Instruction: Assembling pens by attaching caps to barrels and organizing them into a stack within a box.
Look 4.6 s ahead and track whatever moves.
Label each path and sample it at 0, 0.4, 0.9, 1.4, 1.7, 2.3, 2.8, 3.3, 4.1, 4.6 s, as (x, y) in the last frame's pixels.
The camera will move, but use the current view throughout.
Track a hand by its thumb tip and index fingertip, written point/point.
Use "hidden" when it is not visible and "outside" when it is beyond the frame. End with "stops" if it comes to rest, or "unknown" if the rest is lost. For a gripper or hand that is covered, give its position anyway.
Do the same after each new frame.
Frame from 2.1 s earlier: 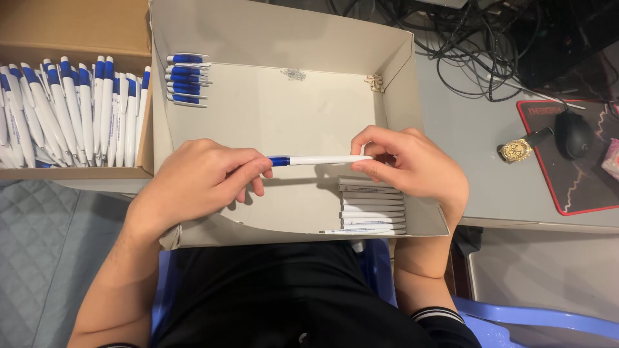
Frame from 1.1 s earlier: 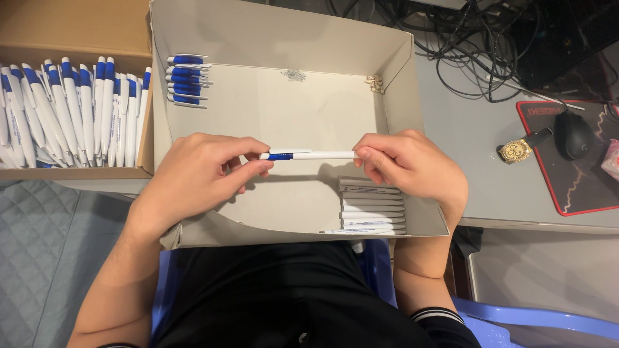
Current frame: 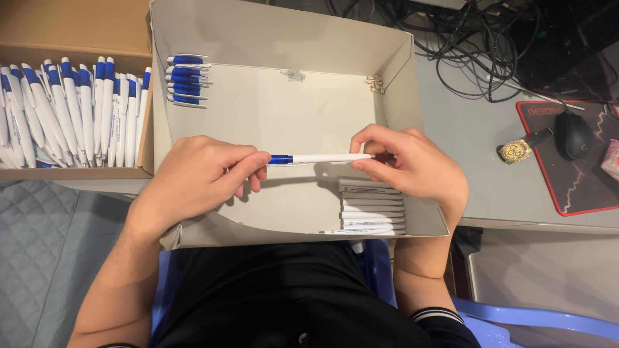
blue pen cap with white clip: (280, 159) (279, 160) (280, 161) (280, 158) (279, 159) (278, 157) (280, 159) (279, 154) (273, 113) (371, 57)
left hand: (263, 154)/(257, 192) (275, 170)/(282, 145) (264, 165)/(272, 165) (261, 154)/(264, 171) (257, 148)/(258, 183) (270, 172)/(278, 159) (267, 160)/(258, 194) (260, 151)/(260, 187) (259, 120)/(287, 107) (364, 56)/(365, 66)
right hand: (355, 163)/(358, 157) (358, 157)/(356, 160) (364, 152)/(358, 166) (357, 160)/(358, 159) (356, 164)/(357, 157) (364, 153)/(358, 167) (358, 163)/(358, 161) (357, 165)/(359, 157) stops

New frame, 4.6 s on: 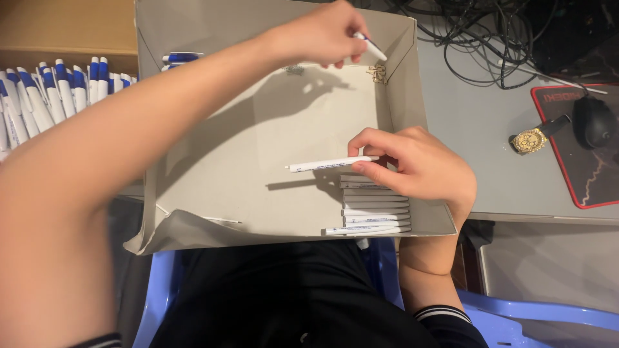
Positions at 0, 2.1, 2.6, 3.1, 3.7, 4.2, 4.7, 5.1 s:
blue pen cap with white clip: (368, 45) hidden hidden (189, 57) (182, 60) (175, 62) stops
white pen barrel: (332, 163) (330, 163) (331, 162) (331, 163) (332, 157) (335, 144) (338, 153) (331, 148)
right hand: (357, 165)/(357, 159) (361, 163)/(349, 161) (360, 162)/(349, 161) (357, 163)/(354, 161) (356, 160)/(357, 158) (354, 149)/(355, 143) (314, 165)/(304, 134) (322, 153)/(301, 136)

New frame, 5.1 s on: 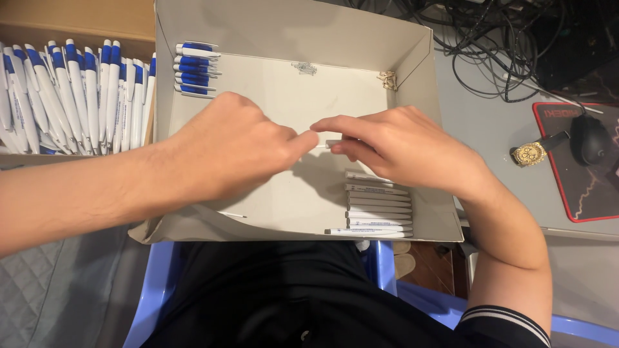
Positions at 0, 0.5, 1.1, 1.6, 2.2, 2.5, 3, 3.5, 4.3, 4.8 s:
white pen barrel: (348, 145) (358, 129) (353, 81) (325, 58) (320, 55) (322, 55) (348, 88) (358, 155) (361, 168) (375, 170)
thin white ink refill: (321, 146) (300, 135) (253, 159) (213, 186) (196, 203) (202, 202) stops
left hand: (265, 139)/(285, 142) (237, 130)/(247, 141) (211, 139)/(209, 149) (175, 151)/(180, 167) (148, 172)/(160, 191) (168, 157)/(175, 176) (150, 71)/(169, 68) (103, 78)/(87, 73) (96, 77)/(74, 52) (48, 27)/(44, 33)
right hand: (339, 149)/(319, 131) (343, 129)/(336, 129) (350, 80)/(340, 83) (330, 58)/(322, 63) (323, 59)/(313, 56) (328, 59)/(322, 53) (343, 84)/(328, 88) (354, 156)/(348, 158) (355, 173)/(351, 169) (366, 132)/(361, 133)

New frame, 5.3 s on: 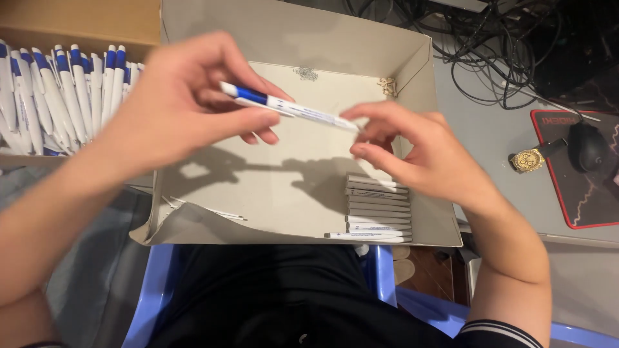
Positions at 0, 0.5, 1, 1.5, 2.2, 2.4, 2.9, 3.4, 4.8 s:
blue pen cap with white clip: (249, 95) (283, 150) (286, 155) (288, 153) (287, 153) (287, 152) (286, 149) stops
white pen barrel: (313, 114) (337, 148) stops
left hand: (271, 120)/(253, 101) (269, 165)/(281, 145) (276, 172)/(285, 147) (278, 165)/(288, 149) (276, 162)/(292, 142) (276, 161)/(291, 143) (272, 152)/(291, 144) (271, 149)/(290, 145) (268, 145)/(290, 141)
right hand: (354, 152)/(345, 116) (377, 148)/(373, 153) (378, 137)/(386, 167) (377, 141)/(402, 174) (377, 142)/(401, 173) (376, 142)/(400, 173) (374, 144)/(392, 172) (374, 146)/(385, 171) (366, 159)/(372, 160)

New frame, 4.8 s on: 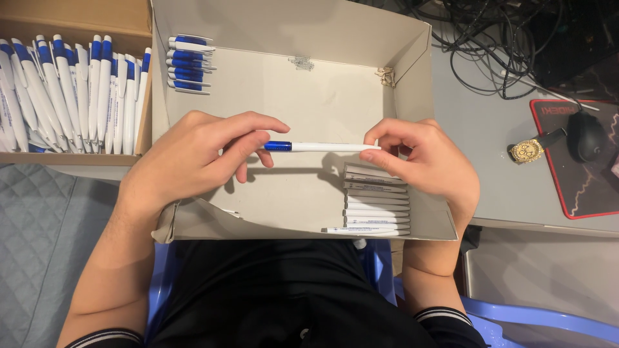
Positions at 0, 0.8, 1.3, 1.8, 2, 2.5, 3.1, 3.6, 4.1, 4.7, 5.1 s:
blue pen cap with white clip: (278, 146) (279, 142) (282, 150) (280, 146) (282, 145) (295, 149) (308, 143) (310, 143) (308, 145) (306, 135) (276, 94)
left hand: (263, 140)/(286, 136) (270, 152)/(280, 144) (272, 148)/(264, 174) (273, 159)/(278, 137) (273, 156)/(279, 141) (274, 150)/(273, 159) (278, 167)/(286, 136) (278, 148)/(277, 157) (275, 151)/(281, 146) (271, 136)/(272, 156) (244, 100)/(253, 88)
right hand: (364, 153)/(370, 154) (366, 150)/(369, 161) (361, 157)/(373, 154) (369, 144)/(375, 166) (368, 146)/(369, 164) (362, 158)/(372, 154) (369, 149)/(368, 160) (366, 153)/(367, 156) (364, 156)/(368, 150) stops

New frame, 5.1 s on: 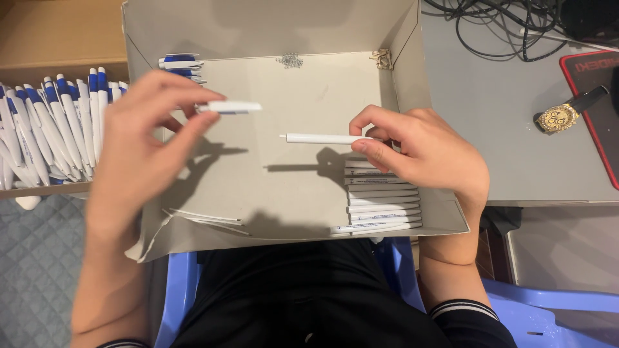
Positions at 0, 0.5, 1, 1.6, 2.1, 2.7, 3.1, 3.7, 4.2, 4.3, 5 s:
blue pen cap with white clip: (228, 107) (186, 26) (382, 28) (351, 28) (187, 47) (180, 53) (173, 59) stops
white pen barrel: (331, 139) (329, 146) (331, 150) (331, 150) (330, 151) (331, 147) (337, 145) (357, 162) (354, 164) (355, 164) (350, 152)
left hand: (216, 113)/(223, 99) (161, 32)/(156, 27) (372, 17)/(369, 11) (248, 31)/(261, 40) (147, 43)/(159, 52) (227, 69)/(197, 59) (307, 162)/(307, 149) (285, 157)/(326, 148) (281, 157)/(304, 158) (274, 159)/(304, 157) (237, 152)/(254, 145)
right hand: (359, 144)/(359, 141) (356, 148)/(356, 145) (358, 151)/(359, 149) (358, 152)/(360, 150) (355, 152)/(356, 149) (355, 149)/(357, 148) (357, 147)/(359, 145) (350, 176)/(349, 159) (353, 171)/(340, 164) (353, 171)/(338, 160) (388, 159)/(318, 144)

